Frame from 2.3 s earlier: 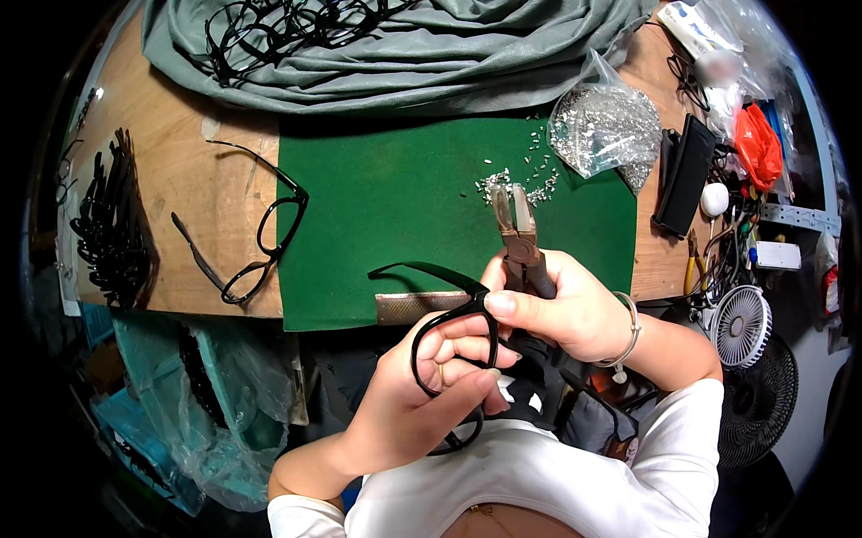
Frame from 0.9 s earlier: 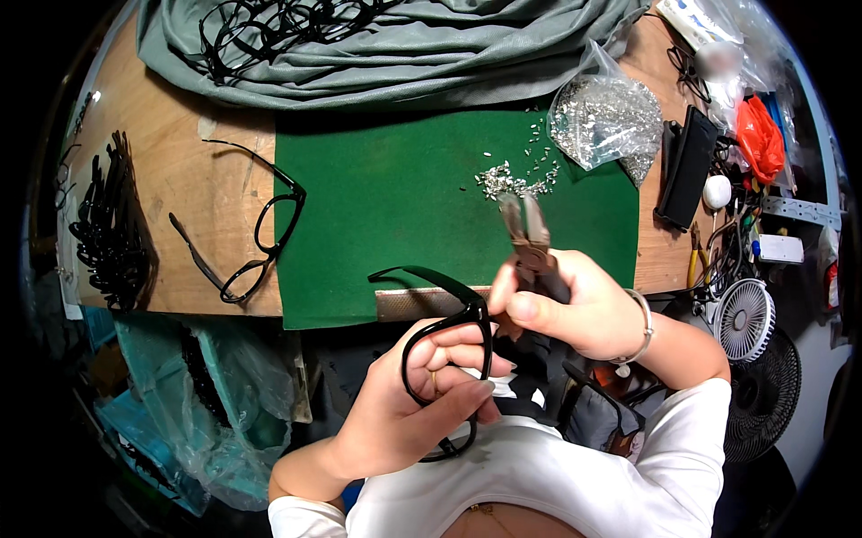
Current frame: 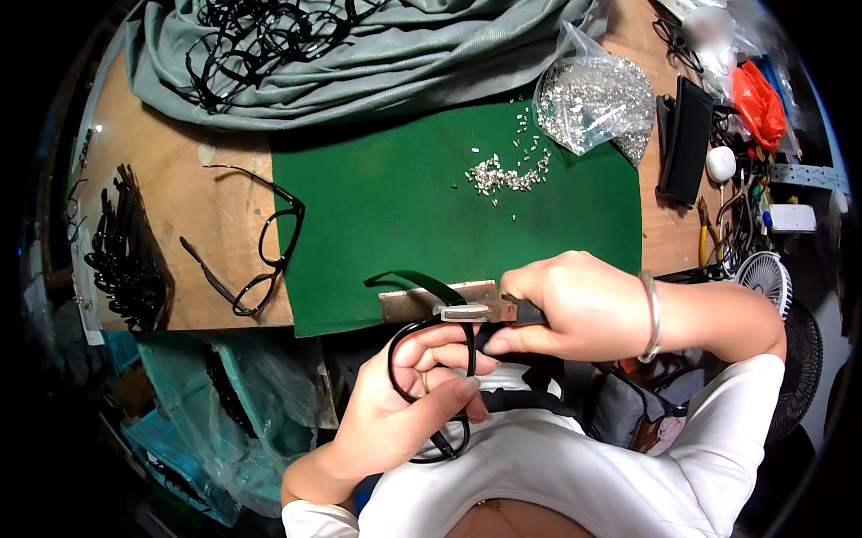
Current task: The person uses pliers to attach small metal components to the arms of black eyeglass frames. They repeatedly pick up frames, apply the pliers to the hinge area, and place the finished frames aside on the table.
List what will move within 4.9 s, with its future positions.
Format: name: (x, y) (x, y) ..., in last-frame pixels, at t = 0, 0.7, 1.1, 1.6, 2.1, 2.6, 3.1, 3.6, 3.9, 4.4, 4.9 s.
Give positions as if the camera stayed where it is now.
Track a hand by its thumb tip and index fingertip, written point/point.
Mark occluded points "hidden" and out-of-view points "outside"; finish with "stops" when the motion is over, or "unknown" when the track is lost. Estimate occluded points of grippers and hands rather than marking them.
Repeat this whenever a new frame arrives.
flat-nose pliers with dark handles: (496, 311) (507, 250) (513, 242) (510, 249) (531, 221) (518, 215) (568, 254) (533, 236) (519, 253) (508, 338) (493, 315)
black eyeglass frame: (435, 363) (299, 252) (238, 234) (250, 254) stops
black eyeglass frame: hidden hidden hidden (298, 37) (348, 233) (368, 247) (401, 219) (412, 220) (419, 223) (384, 239) (392, 232)
left hand: (463, 388)/(468, 324) (350, 271)/(338, 236) (281, 211)/(256, 187) (323, 21)/(314, 20) (408, 352)/(344, 256) (458, 363)/(331, 254) (495, 319)/(385, 233) (500, 311)/(403, 235) (502, 332)/(404, 227) (465, 357)/(358, 240) (463, 341)/(373, 231)
right hand: (502, 345)/(518, 311) (502, 275)/(512, 253) (506, 266)/(517, 247) (517, 272)/(520, 250) (545, 245)/(540, 214) (529, 237)/(532, 220) (516, 286)/(525, 275) (499, 294)/(500, 291) (492, 317)/(479, 314) (512, 377)/(514, 357) (501, 346)/(509, 316)

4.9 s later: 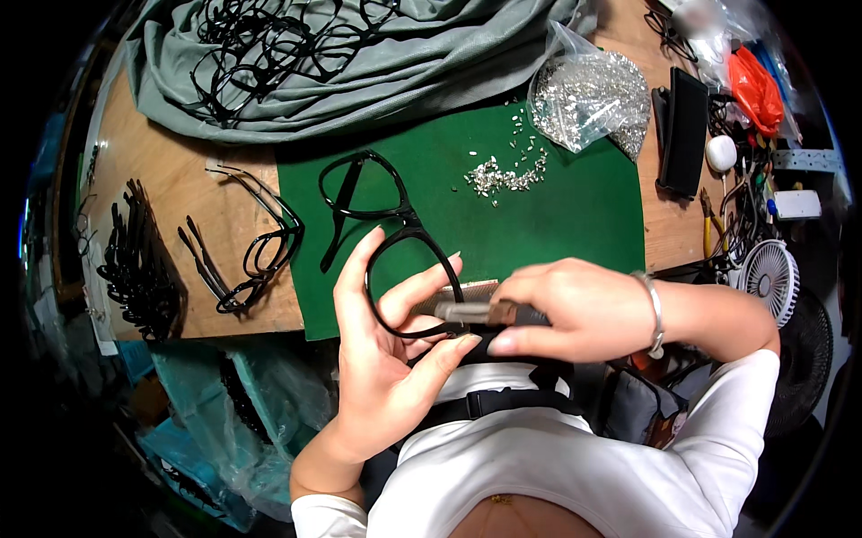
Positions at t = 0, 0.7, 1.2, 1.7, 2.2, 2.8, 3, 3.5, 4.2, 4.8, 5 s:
flat-nose pliers with dark handles: (496, 313) (495, 202) (511, 237) (496, 226) (492, 233) (490, 242) (522, 315) (495, 329) (510, 239) (497, 253) (519, 277)
black eyeglass frame: (393, 235) (405, 281) (439, 300) (451, 317) (451, 340) (448, 354) (433, 360) (440, 367) (337, 255) (305, 261) (296, 263)
black eyeglass frame: hidden hidden hidden hidden hidden hidden hidden hidden hidden (320, 36) (355, 50)
left hand: (465, 339)/(375, 235) (466, 358)/(392, 272) (472, 338)/(446, 286) (482, 361)/(461, 290) (479, 377)/(462, 301) (469, 392)/(456, 312) (456, 403)/(455, 334) (463, 401)/(465, 340) (379, 302)/(365, 257) (326, 81)/(299, 54) (353, 53)/(341, 51)
right hand: (503, 343)/(511, 314) (516, 228)/(519, 209) (489, 269)/(496, 252) (471, 275)/(482, 289) (471, 288)/(482, 300) (480, 304)/(488, 315) (521, 347)/(525, 336) (496, 356)/(520, 325) (503, 277)/(511, 261) (499, 285)/(501, 266) (527, 294)/(520, 271)

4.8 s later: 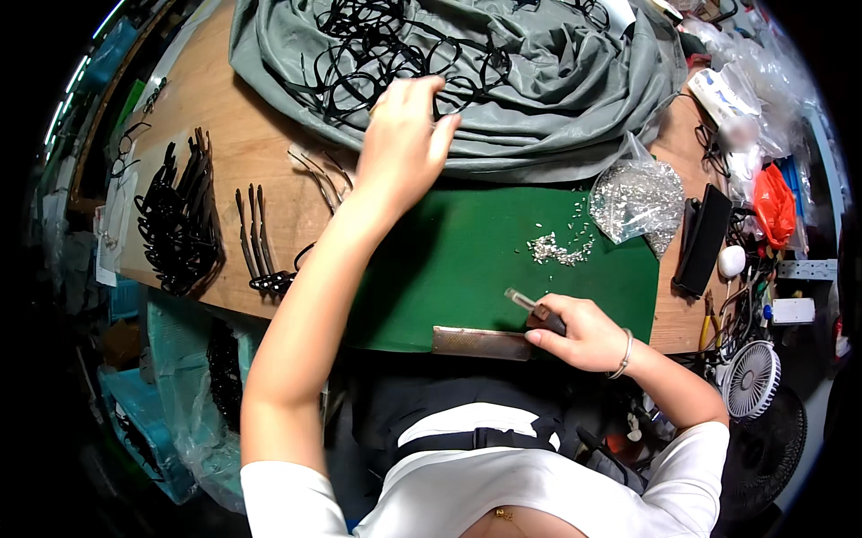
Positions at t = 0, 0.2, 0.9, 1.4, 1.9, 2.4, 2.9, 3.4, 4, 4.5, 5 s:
flat-nose pliers with dark handles: (537, 311) (550, 334) (537, 295) (583, 320) (569, 302) (548, 379) (532, 369) (540, 315) (538, 269) (541, 272) (563, 291)
black eyeglass frame: (375, 272) (365, 271) (331, 267) stops
black eyeglass frame: (451, 83) (475, 108) (458, 287) (482, 271) (497, 268) (489, 276) (491, 272) (469, 304) (484, 340) (496, 335) (499, 329)
left hand: (444, 125)/(429, 91) (472, 110)/(459, 102) (491, 380)/(420, 282) (530, 359)/(472, 279) (537, 362)/(488, 273) (521, 389)/(459, 271) (514, 372)/(464, 272) (494, 394)/(452, 310) (492, 371)/(495, 358) (516, 377)/(506, 324) (521, 371)/(508, 321)
right hand: (534, 337)/(537, 322) (553, 349)/(552, 329) (550, 308)/(549, 291) (543, 340)/(551, 330) (541, 339)/(537, 342) (544, 406)/(538, 392) (530, 396)/(541, 372) (547, 327)/(556, 283) (553, 290)/(557, 275) (555, 291)/(559, 277) (523, 314)/(527, 310)

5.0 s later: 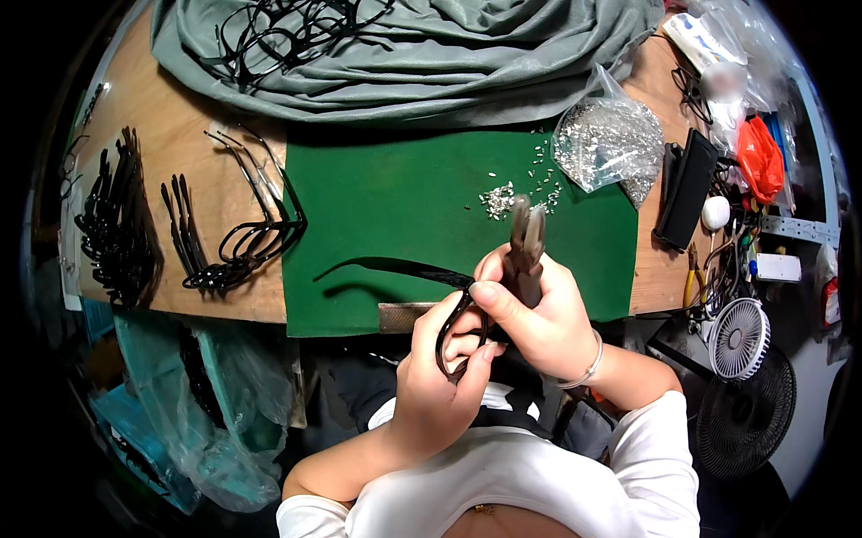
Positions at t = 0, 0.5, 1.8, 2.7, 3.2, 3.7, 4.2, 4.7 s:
flat-nose pliers with dark handles: (524, 257) (533, 252) (535, 237) (504, 214) (503, 227) (515, 237) (506, 252) (502, 265)
black eyeglass frame: (447, 309) (453, 317) (462, 331) (433, 329) (435, 316) (453, 316) (449, 352) (449, 361)
left hand: (483, 352)/(459, 296) (492, 368)/(471, 303) (499, 361)/(478, 290) (465, 378)/(443, 311) (471, 360)/(449, 299) (488, 365)/(467, 298) (483, 393)/(471, 316) (481, 403)/(473, 325)
right hand: (474, 290)/(481, 283) (486, 297)/(486, 290) (495, 275)/(496, 275) (523, 240)/(522, 220) (512, 259)/(513, 238) (479, 283)/(483, 292) (480, 306)/(479, 309) (482, 318)/(479, 322)

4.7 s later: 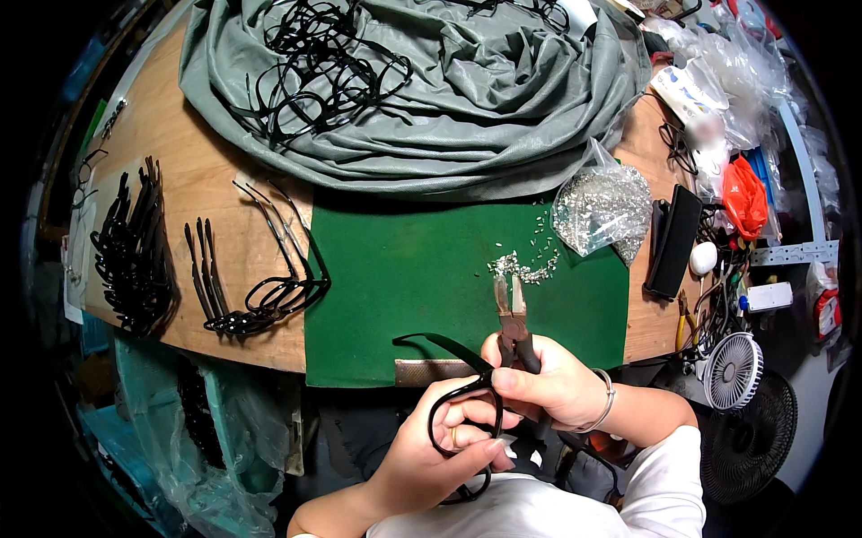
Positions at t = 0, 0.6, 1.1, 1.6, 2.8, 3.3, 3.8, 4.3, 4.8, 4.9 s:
flat-nose pliers with dark handles: (513, 325) (523, 331) (535, 364) (501, 395) (515, 319) (536, 342) (541, 307) (522, 321) (542, 324) (542, 330)
black eyeglass frame: (465, 409) (464, 404) (445, 420) (447, 424) (266, 300) (279, 309) (294, 319) stops
black eyeglass frame: hidden hidden hidden hidden (345, 101) (393, 99) (414, 313) (436, 312) (460, 299) (473, 298)
left hand: (493, 444)/(485, 377) (495, 440)/(481, 380) (472, 460)/(469, 397) (473, 458)/(479, 406) (299, 311)/(278, 283) (374, 108)/(366, 100) (420, 395)/(365, 327) (488, 412)/(412, 317) (510, 388)/(462, 315) (514, 394)/(464, 307)
right hand: (497, 370)/(493, 375) (491, 371)/(492, 367) (522, 401)/(515, 393) (501, 416)/(513, 396) (507, 341)/(514, 329) (528, 360)/(531, 342) (543, 331)/(543, 307) (524, 341)/(529, 327) (520, 372)/(518, 369) (516, 378)/(513, 373)

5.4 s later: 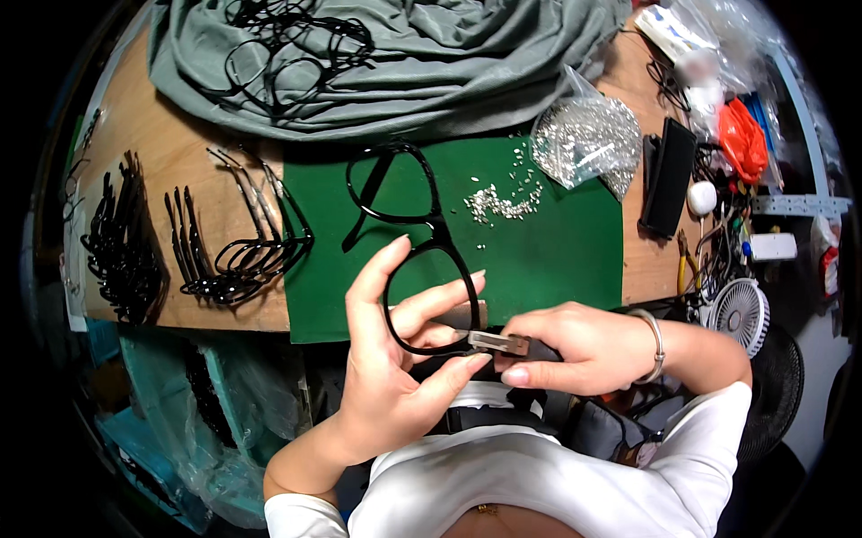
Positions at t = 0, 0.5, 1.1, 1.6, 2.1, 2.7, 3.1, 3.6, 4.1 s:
flat-nose pliers with dark handles: (516, 346) (518, 301) (481, 254) (472, 261) (512, 245) (504, 335) (488, 333) (517, 255) (514, 244)
black eyeglass frame: (418, 239) (416, 231) (420, 315) (428, 322) (444, 313) (426, 363) (432, 370) (361, 310) (249, 274)
left hand: (476, 356)/(399, 245) (474, 338)/(403, 237) (464, 414)/(407, 307) (456, 363)/(440, 310) (480, 351)/(453, 299) (451, 396)/(452, 336) (458, 398)/(460, 341) (414, 345)/(407, 288) (273, 269)/(246, 242)
right hand: (512, 381)/(506, 358) (509, 339)/(505, 296) (502, 271)/(500, 253) (500, 270)/(496, 255) (469, 289)/(472, 288) (498, 366)/(499, 350) (487, 361)/(493, 329) (510, 276)/(517, 257) (526, 254)/(525, 223)

